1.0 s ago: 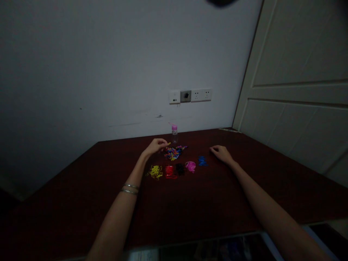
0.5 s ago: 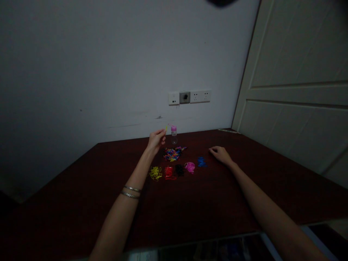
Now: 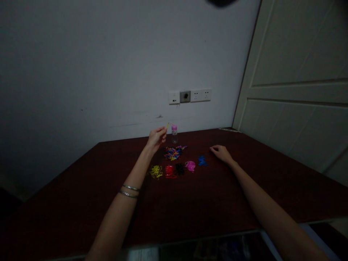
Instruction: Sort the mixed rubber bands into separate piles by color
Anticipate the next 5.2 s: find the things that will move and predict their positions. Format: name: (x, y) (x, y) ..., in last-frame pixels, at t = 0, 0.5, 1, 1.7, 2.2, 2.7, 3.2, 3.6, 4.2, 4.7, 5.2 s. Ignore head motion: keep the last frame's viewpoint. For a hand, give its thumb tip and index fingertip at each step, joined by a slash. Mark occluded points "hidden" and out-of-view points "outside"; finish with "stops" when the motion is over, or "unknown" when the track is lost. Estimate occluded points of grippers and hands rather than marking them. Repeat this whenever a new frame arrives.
yellow rubber band: (167, 125) (156, 161) (154, 166) hidden hidden hidden hidden hidden hidden hidden hidden
red rubber band: hidden hidden hidden hidden hidden hidden hidden (180, 157) (183, 130) (190, 126) (173, 165)
left hand: (169, 130)/(167, 131) (154, 162)/(154, 162) (152, 167)/(154, 166) (152, 151)/(152, 151) stops
right hand: (210, 148)/(210, 150) (210, 149)/(209, 149) (210, 149)/(210, 150) (211, 149)/(209, 150) (193, 150)/(192, 151) (180, 160)/(182, 159) (181, 159)/(181, 159) (181, 158)/(181, 159) (185, 132)/(184, 133) (191, 128)/(190, 129) (174, 164)/(175, 164)

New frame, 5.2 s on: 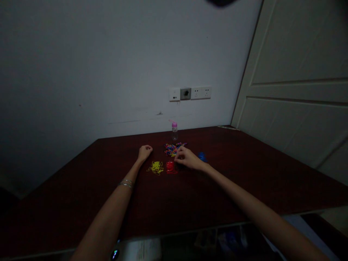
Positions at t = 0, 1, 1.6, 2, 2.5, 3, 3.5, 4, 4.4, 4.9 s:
black rubber band: hidden hidden hidden hidden (164, 150) (165, 141) (170, 123) (179, 145) (181, 161) (181, 160)
left hand: (151, 149)/(152, 150) (152, 150)/(153, 150) (160, 150)/(160, 150) (163, 153)/(164, 151) (163, 151)/(164, 151) (165, 140)/(165, 140) (170, 123)/(169, 125) (178, 145)/(178, 145) (179, 160)/(180, 160) (179, 160)/(180, 160)
right hand: (175, 160)/(176, 160) (195, 145)/(198, 147) (204, 144)/(207, 147) stops

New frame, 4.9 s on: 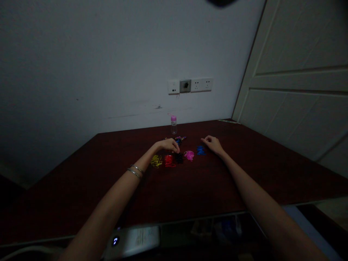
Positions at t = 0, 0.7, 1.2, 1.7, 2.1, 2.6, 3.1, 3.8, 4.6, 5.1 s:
black rubber band: hidden hidden hidden hidden (181, 142) (182, 135) (187, 115) (179, 139) hidden hidden
left hand: (177, 153)/(179, 153) (147, 132)/(151, 137) (143, 138)/(146, 141) (147, 140)/(149, 144) (148, 140)/(149, 144) (148, 140)/(149, 144) (148, 140)/(149, 144) (148, 140)/(149, 144) (148, 140)/(149, 144) (153, 139)/(154, 142)
right hand: (202, 139)/(205, 143) (202, 139)/(204, 143) (201, 141)/(200, 141) (183, 143)/(183, 142) (182, 142)/(183, 142) (184, 134)/(184, 135) (188, 118)/(187, 119) (182, 138)/(182, 139) (186, 145)/(186, 146) (206, 137)/(206, 138)

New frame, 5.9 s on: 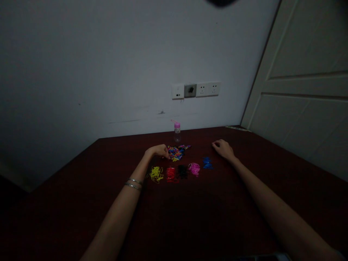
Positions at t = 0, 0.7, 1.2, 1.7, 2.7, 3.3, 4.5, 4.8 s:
black rubber band: hidden hidden hidden (166, 159) (169, 143) (173, 146) (178, 144) (180, 163)
left hand: (170, 160)/(166, 159) (166, 158)/(165, 158) (169, 161)/(165, 161) (165, 159)/(164, 160) (169, 142)/(169, 143) (171, 145)/(172, 146) (176, 146)/(178, 147) (177, 162)/(178, 163)
right hand: (213, 144)/(213, 145) (213, 145)/(213, 145) (213, 145)/(213, 146) (213, 145)/(213, 146) (193, 143)/(190, 141) (176, 147)/(174, 146) (207, 145)/(205, 143) (207, 145)/(205, 144)

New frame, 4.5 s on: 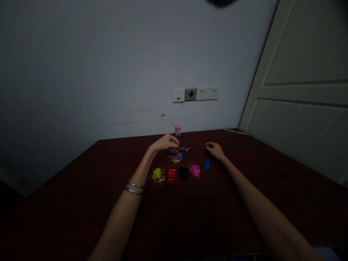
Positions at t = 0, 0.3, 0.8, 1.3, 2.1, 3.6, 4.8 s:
black rubber band: (179, 146) (181, 165) (182, 166) (182, 167) hidden hidden hidden
blue rubber band: hidden hidden hidden hidden hidden (188, 137) (200, 146)
left hand: (178, 148)/(179, 148) (178, 164)/(179, 164) (179, 167)/(180, 167) (179, 166)/(181, 167) (152, 143)/(153, 147) (152, 146)/(154, 149) (153, 147)/(154, 150)
right hand: (207, 147)/(205, 145) (207, 148)/(205, 146) (207, 148)/(205, 146) (207, 148)/(204, 147) (204, 147)/(202, 146) (189, 138)/(192, 136) (202, 146)/(203, 143)

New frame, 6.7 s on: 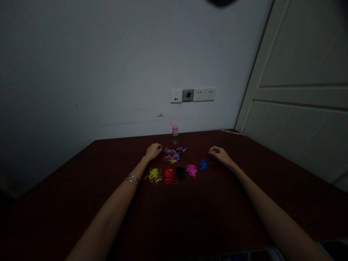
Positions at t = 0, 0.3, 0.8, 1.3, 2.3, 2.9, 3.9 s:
dark rubber band: (163, 149) (164, 143) (166, 132) (169, 139) (173, 148) (173, 148) (169, 140)
left hand: (162, 148)/(163, 148) (163, 143)/(164, 142) (165, 135)/(166, 136) (168, 139)/(169, 140) (172, 149)/(174, 148) (172, 149)/(173, 149) (169, 141)/(169, 141)
right hand: (210, 153)/(210, 153) (210, 153)/(210, 153) (209, 153)/(210, 153) (209, 154)/(209, 154) (175, 150)/(174, 145) (175, 151)/(173, 145) (186, 143)/(184, 137)

